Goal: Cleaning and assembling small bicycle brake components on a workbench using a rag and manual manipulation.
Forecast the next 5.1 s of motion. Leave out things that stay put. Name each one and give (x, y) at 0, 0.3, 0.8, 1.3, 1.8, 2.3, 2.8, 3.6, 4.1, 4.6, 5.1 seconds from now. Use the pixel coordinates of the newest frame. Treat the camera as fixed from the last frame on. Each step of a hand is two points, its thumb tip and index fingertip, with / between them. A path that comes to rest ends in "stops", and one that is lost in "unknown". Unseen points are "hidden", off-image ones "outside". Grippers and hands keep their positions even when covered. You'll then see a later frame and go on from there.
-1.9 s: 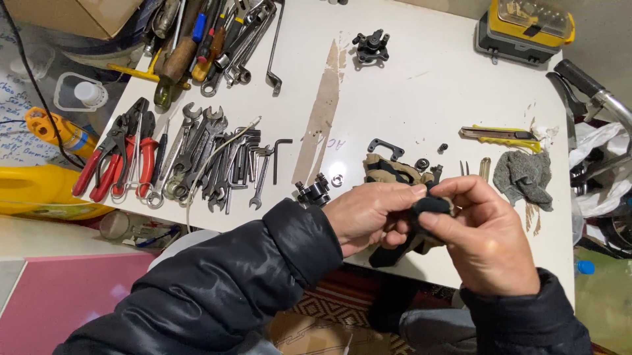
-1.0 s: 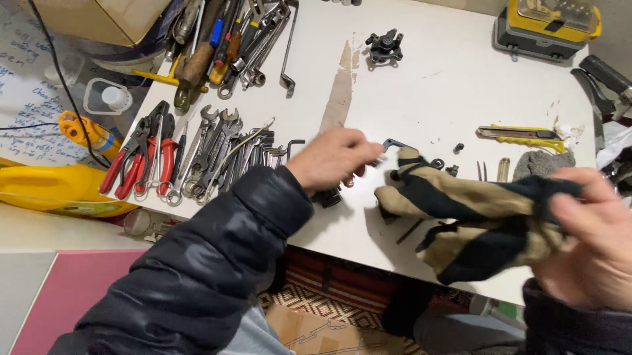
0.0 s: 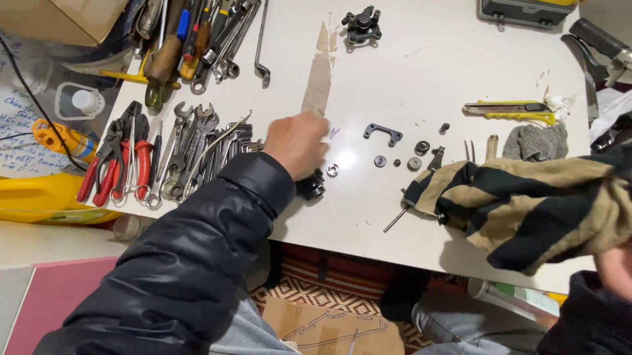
black and tan striped rag: (523, 209) (504, 209) (497, 208) (476, 207) (460, 206) (458, 202) (449, 210) (442, 219) (434, 219) stops
small round metal disc: (380, 161) (380, 161) (406, 161) (445, 162) (455, 172) hidden hidden hidden hidden hidden hidden
left hand: (322, 146)/(319, 141) (373, 167)/(374, 163) (378, 160)/(373, 163) (431, 157)/(439, 165) (442, 173)/(450, 176) (434, 176)/(445, 181) (433, 176)/(448, 179) (433, 181)/(445, 175) (426, 173)/(443, 165) stops
right hand: (606, 215)/(616, 183) (578, 180)/(584, 155) (561, 183)/(569, 156) (505, 182)/(505, 158) (474, 194)/(479, 162) (465, 190)/(473, 164) (460, 190)/(465, 172) (461, 187)/(462, 181) (446, 190)/(450, 172) (448, 186)/(446, 174) (448, 185)/(448, 176)

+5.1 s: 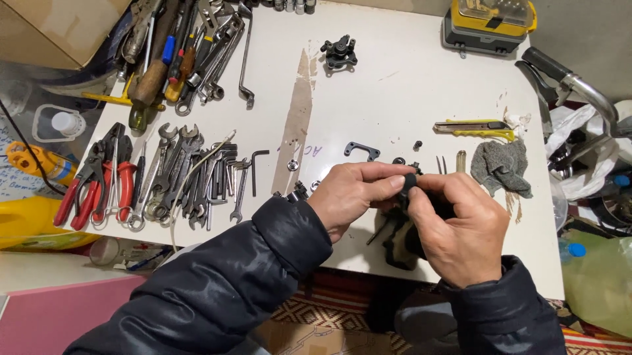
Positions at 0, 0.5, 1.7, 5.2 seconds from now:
black and tan striped rag: (407, 227) (401, 227) (403, 227) (486, 216)
left hand: (397, 184)/(410, 176) (397, 182)/(412, 173) (395, 186)/(411, 179) (335, 186)/(333, 186)
right hand: (419, 193)/(418, 185) (414, 197)/(416, 190) (417, 193)/(419, 190) (573, 214)/(566, 189)

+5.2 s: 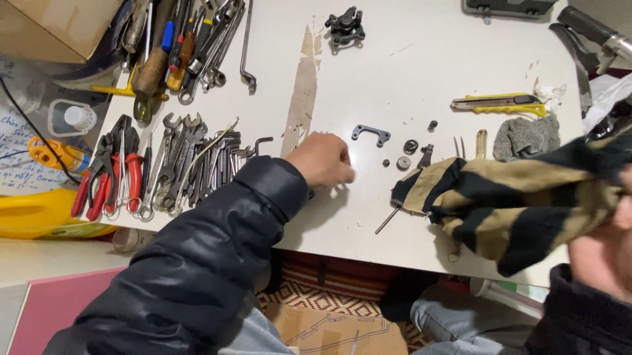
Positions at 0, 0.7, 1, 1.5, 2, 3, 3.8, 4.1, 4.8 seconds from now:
black and tan striped rag: (513, 202) (444, 222) (443, 219) (443, 222) (442, 222) (445, 218) (445, 227) (442, 222) (439, 222)
left hand: (343, 174)/(341, 173) (420, 170)/(424, 180) (419, 179)/(431, 180) (422, 184)/(436, 176) (423, 186)/(434, 172) (427, 196)/(436, 179) (420, 183)/(438, 167) (420, 182)/(432, 171) (420, 183)/(428, 175)
right hand: (620, 200)/(614, 170) (452, 201)/(449, 181) (456, 196)/(456, 177) (448, 200)/(444, 182) (451, 195)/(449, 181) (448, 199)/(445, 188) (453, 189)/(451, 177) (441, 193)/(441, 183) (437, 196)/(434, 191)

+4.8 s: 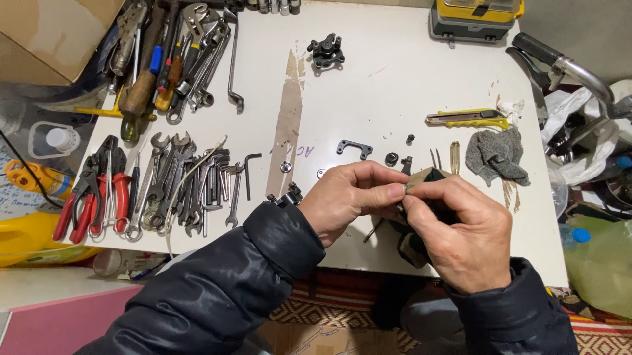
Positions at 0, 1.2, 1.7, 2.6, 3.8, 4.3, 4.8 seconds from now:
black and tan striped rag: (415, 227) (412, 227) (412, 225) (412, 219) (439, 218) (432, 215) (428, 216)
flanged metal brake piston: (285, 167) (285, 167) (285, 167) (285, 167) hidden hidden (309, 155)
shiny metal bearing ring: (405, 190) (401, 196) (400, 200) (400, 195) hidden (309, 177) (309, 177)
left hand: (396, 192)/(403, 184) (392, 188)/(401, 189) (391, 188)/(400, 187) (391, 194)/(401, 183) (298, 174)/(298, 177) (274, 165)/(267, 164) (303, 157)/(305, 156)
right hand: (412, 204)/(409, 199) (413, 203)/(411, 195) (410, 208)/(408, 202) (409, 205)/(409, 200) (489, 184)/(493, 167) (480, 183)/(487, 163) (463, 197)/(467, 183)

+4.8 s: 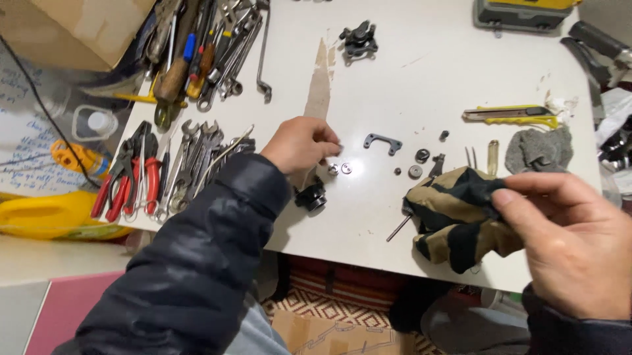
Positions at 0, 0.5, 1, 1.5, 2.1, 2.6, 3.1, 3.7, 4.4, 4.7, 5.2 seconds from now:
black and tan striped rag: (462, 217) (456, 227) (453, 230) (451, 225) (442, 222) (432, 215) (446, 221) (455, 214) (449, 217) (451, 217) (446, 222)
flanged metal brake piston: (338, 149) (433, 190) (437, 199) (437, 188) hidden hidden hidden hidden hidden hidden (434, 189)
left hand: (331, 151)/(333, 150) (415, 186)/(426, 186) (422, 193)/(426, 202) (424, 179)/(422, 205) (429, 197)/(430, 218) (420, 182)/(426, 191) (435, 199)/(436, 196) (439, 210)/(437, 210) (432, 206)/(433, 201) (431, 203)/(436, 201) (427, 189)/(441, 189)
right hand: (503, 199)/(508, 184) (451, 212)/(451, 197) (456, 205)/(455, 194) (468, 206)/(466, 179) (454, 201)/(456, 194) (439, 203)/(437, 178) (461, 196)/(455, 188) (471, 199)/(463, 192) (464, 207)/(467, 182) (460, 211)/(459, 192) (466, 210)/(464, 184)

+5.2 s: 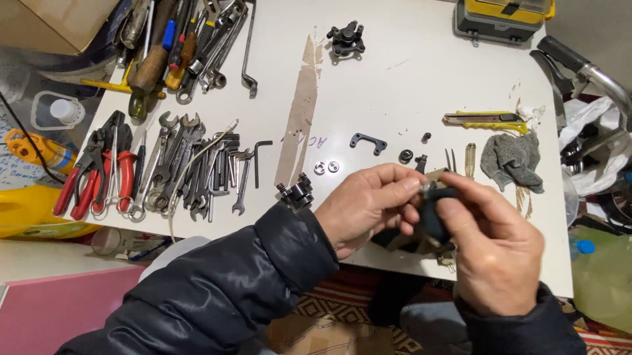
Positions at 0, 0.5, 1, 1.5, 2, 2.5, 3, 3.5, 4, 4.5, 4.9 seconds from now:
flanged metal brake piston: (426, 186) (421, 191) (426, 192) (422, 187) (426, 194) (430, 200) (429, 199) (420, 193) (418, 192) (422, 200) (423, 206)
left hand: (415, 186)/(427, 187) (412, 189)/(417, 189) (416, 192)/(422, 195) (414, 187)/(420, 192) (417, 193)/(421, 186) (420, 213)/(435, 190) (431, 220)/(434, 195) (420, 213)/(428, 194) (418, 212)/(422, 179) (423, 220)/(428, 195) (423, 226)/(429, 200)
right hand: (450, 208)/(449, 182) (437, 204)/(437, 196) (453, 196)/(453, 178) (441, 203)/(445, 188) (453, 195)/(451, 179) (448, 212)/(459, 189) (444, 212)/(455, 193) (451, 209)/(455, 184) (436, 210)/(436, 195) (443, 209)/(442, 201) (439, 215)/(439, 207)

